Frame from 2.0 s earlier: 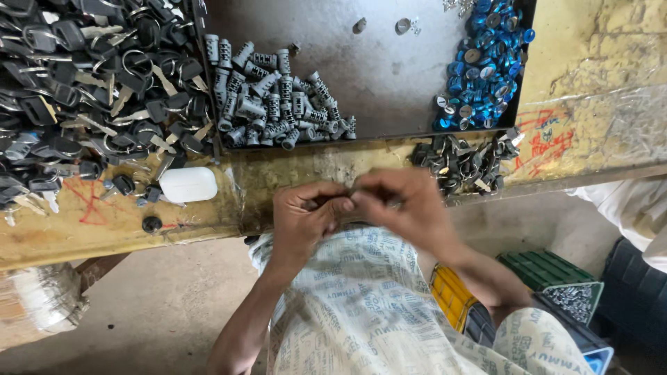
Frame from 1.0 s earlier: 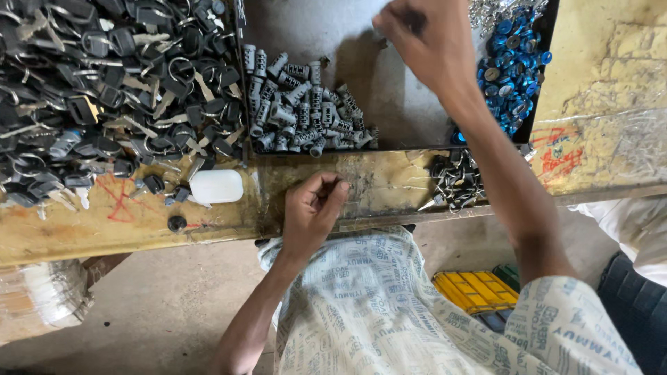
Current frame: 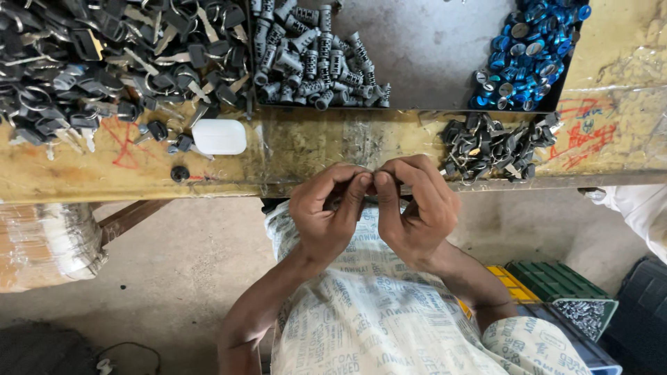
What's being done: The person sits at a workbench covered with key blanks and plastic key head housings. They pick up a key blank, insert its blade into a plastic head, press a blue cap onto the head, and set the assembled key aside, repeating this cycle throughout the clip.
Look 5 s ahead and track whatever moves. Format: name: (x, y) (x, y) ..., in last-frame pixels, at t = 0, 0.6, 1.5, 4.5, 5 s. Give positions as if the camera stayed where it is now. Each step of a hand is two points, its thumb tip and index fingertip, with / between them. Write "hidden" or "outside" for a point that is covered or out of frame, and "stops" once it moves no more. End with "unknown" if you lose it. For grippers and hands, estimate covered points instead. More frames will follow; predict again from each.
grey lock cylinder: hidden hidden (279, 175) (312, 151) (320, 152)
left hand: (366, 175)/(364, 173) (307, 186)/(319, 184) (272, 175)/(282, 175) (314, 154)/(321, 160) (323, 158)/(329, 165)
right hand: (382, 167)/(385, 166) (316, 133)/(315, 119) (637, 112)/outside unknown

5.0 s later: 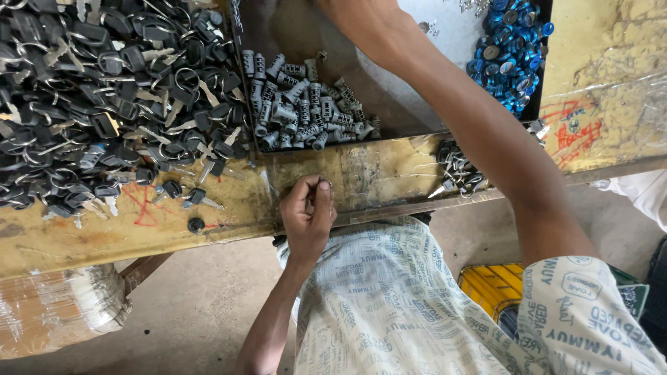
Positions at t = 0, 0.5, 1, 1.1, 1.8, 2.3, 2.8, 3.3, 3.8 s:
grey lock cylinder: (322, 180) (339, 187) (361, 196) (360, 199) (348, 197) (329, 189) (394, 197) (384, 188) (380, 187)
left hand: (326, 186)/(332, 192) (316, 184)/(326, 190) (348, 198)/(360, 195) (350, 198)/(362, 195) (340, 200)/(348, 199) (325, 189)/(339, 197) (375, 192)/(382, 206) (375, 183)/(375, 191) (373, 181)/(370, 188)

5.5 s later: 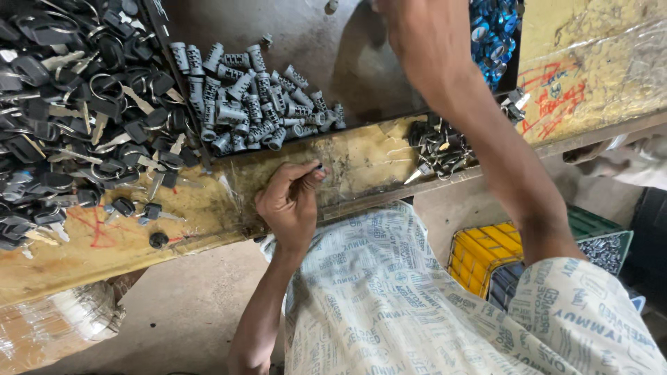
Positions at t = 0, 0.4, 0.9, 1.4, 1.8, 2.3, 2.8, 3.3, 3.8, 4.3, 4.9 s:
grey lock cylinder: (319, 169) (320, 168) (340, 173) (343, 188) (346, 199) (346, 193) (374, 197) (359, 204) (343, 194) (347, 198) (342, 171)
blue metal cap: outside outside (349, 166) (349, 184) (349, 195) (348, 189) (376, 195) (361, 202) (345, 192) (350, 196) (349, 180)
pair of black-headed keys: hidden hidden hidden hidden hidden (465, 159) (412, 198) (397, 209) (378, 197) (379, 200) (369, 158)
left hand: (316, 168)/(316, 164) (316, 168)/(316, 162) (332, 175)/(329, 169) (352, 226)/(356, 217) (346, 197)/(349, 191) (343, 190)/(346, 184) (368, 201)/(376, 190) (354, 201)/(363, 197) (344, 191)/(347, 184) (336, 193)/(351, 183) (348, 183)/(361, 167)
right hand: (387, 15)/(389, 7) (406, 71)/(400, 58) (362, 165)/(361, 154) (345, 241)/(358, 221) (399, 198)/(409, 185) (470, 161)/(471, 152) (405, 194)/(418, 189) (374, 195)/(381, 202) (372, 191)/(385, 191) (368, 190)/(376, 192) (409, 15)/(421, 27)

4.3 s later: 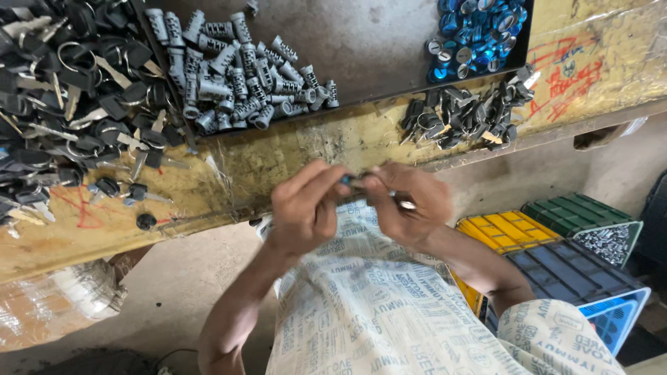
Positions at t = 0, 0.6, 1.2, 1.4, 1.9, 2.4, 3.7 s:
grey lock cylinder: (342, 182) (339, 154) (333, 150) stops
blue metal cap: (346, 180) (345, 164) (345, 148) (347, 147) (353, 146) (353, 146) hidden
pair of black-headed keys: (373, 184) (366, 141) (362, 144) (362, 144) (362, 144) (362, 144) hidden
left hand: (333, 177)/(348, 167) (347, 167)/(359, 150) (329, 153)/(332, 143) (331, 146)/(343, 140) (315, 137)/(317, 137) (315, 145)/(316, 145) (333, 149)/(341, 155)
right hand: (365, 174)/(373, 176) outside outside (380, 95)/(389, 95) outside outside (346, 150)/(351, 145)

